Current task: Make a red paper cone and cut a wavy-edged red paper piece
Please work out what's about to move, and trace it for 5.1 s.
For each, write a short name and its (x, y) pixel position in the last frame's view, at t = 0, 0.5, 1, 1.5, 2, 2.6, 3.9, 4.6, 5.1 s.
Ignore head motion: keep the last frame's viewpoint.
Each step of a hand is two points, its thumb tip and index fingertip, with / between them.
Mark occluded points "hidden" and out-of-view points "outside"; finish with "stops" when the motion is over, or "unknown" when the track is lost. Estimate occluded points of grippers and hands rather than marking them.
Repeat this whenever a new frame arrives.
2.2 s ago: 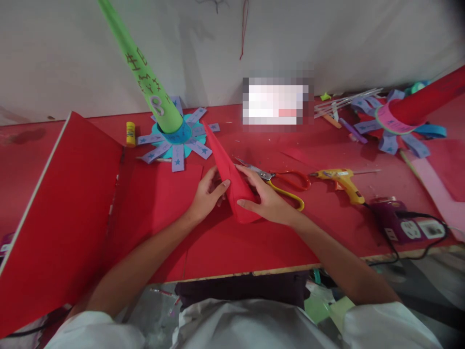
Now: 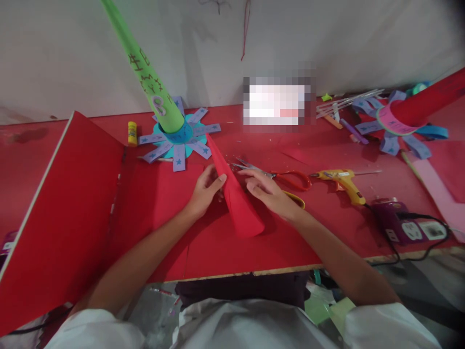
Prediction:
red paper cone: (234, 194) (240, 198) (240, 207) (238, 210) (236, 207) (256, 169) (253, 170) (254, 170) (238, 179)
left hand: (227, 173)/(225, 168) (224, 170)/(227, 171) (222, 170)/(230, 174) (226, 175)/(229, 174) (222, 172)/(225, 170) (233, 188)/(238, 170) (241, 197)/(238, 166) (243, 200)/(240, 165) (236, 192)/(237, 168)
right hand: (244, 183)/(237, 175) (237, 192)/(233, 181) (234, 199)/(230, 191) (233, 207)/(223, 189) (234, 215)/(222, 190) (252, 179)/(254, 162) (248, 181)/(250, 163) (249, 178)/(253, 158) (245, 182)/(235, 167)

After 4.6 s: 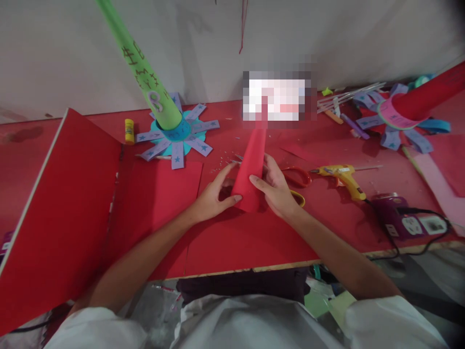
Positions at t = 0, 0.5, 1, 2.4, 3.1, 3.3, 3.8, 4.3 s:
red paper cone: (253, 167) (237, 176) (234, 175) (226, 175) (219, 171) (221, 170) (221, 172) (214, 168)
scissors with red and yellow handles: (291, 175) (291, 175) (291, 175) (291, 175) (291, 175) (277, 175) (272, 170) (328, 152)
left hand: (242, 198)/(239, 162) (235, 189)/(236, 165) (233, 187)/(232, 166) (223, 177)/(231, 165) (217, 168)/(224, 161) (216, 168)/(223, 162) (216, 169)/(222, 157) (213, 164)/(216, 161)
right hand: (248, 175)/(252, 155) (244, 178)/(234, 164) (242, 182)/(233, 164) (261, 169)/(264, 176) (286, 188)/(282, 177) (292, 192)/(284, 181) (283, 183)/(279, 170) (301, 171)/(301, 162)

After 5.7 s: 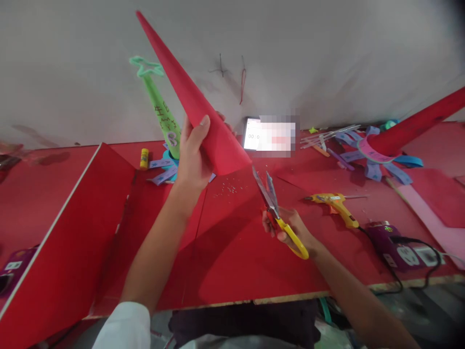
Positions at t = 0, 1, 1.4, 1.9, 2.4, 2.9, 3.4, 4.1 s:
red paper cone: (200, 111) (189, 111) (193, 112) (193, 117) (194, 119) (197, 116) stops
scissors with red and yellow handles: (277, 215) (269, 213) (269, 214) (267, 215) (266, 217) (268, 214) stops
left hand: (208, 113)/(201, 100) (213, 127)/(197, 93) (216, 127)/(203, 95) (208, 130)/(196, 101) (205, 128)/(188, 95) (214, 124)/(196, 96) (220, 134)/(204, 87) (215, 128)/(202, 92)
right hand: (281, 237)/(265, 225) (261, 229)/(267, 224) (259, 229)/(267, 223) (257, 231)/(264, 220) (257, 232)/(264, 221) (258, 230)/(266, 221) (257, 227)/(265, 221) (257, 225)/(266, 223)

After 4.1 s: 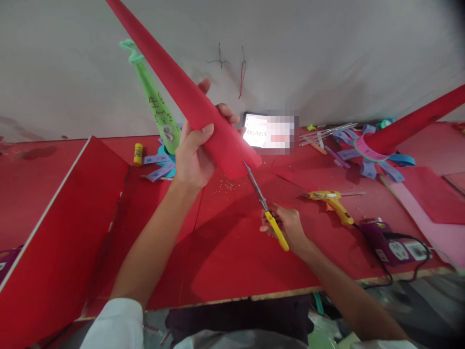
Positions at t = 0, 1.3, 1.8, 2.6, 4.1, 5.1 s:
red paper cone: (198, 108) (203, 113) (188, 106) (199, 108) (189, 109) (191, 109)
left hand: (215, 120)/(200, 80) (222, 117)/(204, 83) (205, 110)/(170, 88) (224, 119)/(189, 75) (202, 98)/(204, 100) (207, 101)/(206, 103)
right hand: (255, 222)/(264, 220) (267, 237)/(255, 224) (265, 233)/(255, 222) (255, 225)/(263, 221) stops

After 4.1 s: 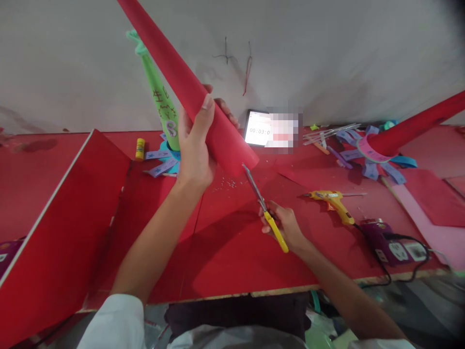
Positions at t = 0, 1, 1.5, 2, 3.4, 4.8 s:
left hand: (211, 91)/(212, 93) (216, 94)/(214, 96) (219, 94)/(215, 96) (206, 86)/(204, 98) (202, 95)/(217, 97) (218, 87)/(221, 104)

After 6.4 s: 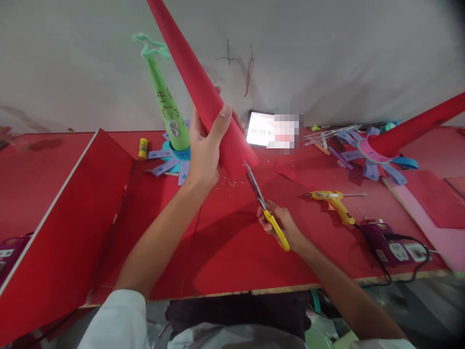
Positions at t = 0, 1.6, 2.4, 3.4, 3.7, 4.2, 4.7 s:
left hand: (233, 99)/(218, 81) (234, 92)/(217, 98) (235, 98)/(219, 101) (241, 103)/(227, 91) (229, 93)/(213, 81) (238, 102)/(222, 101) (238, 101)/(224, 103)

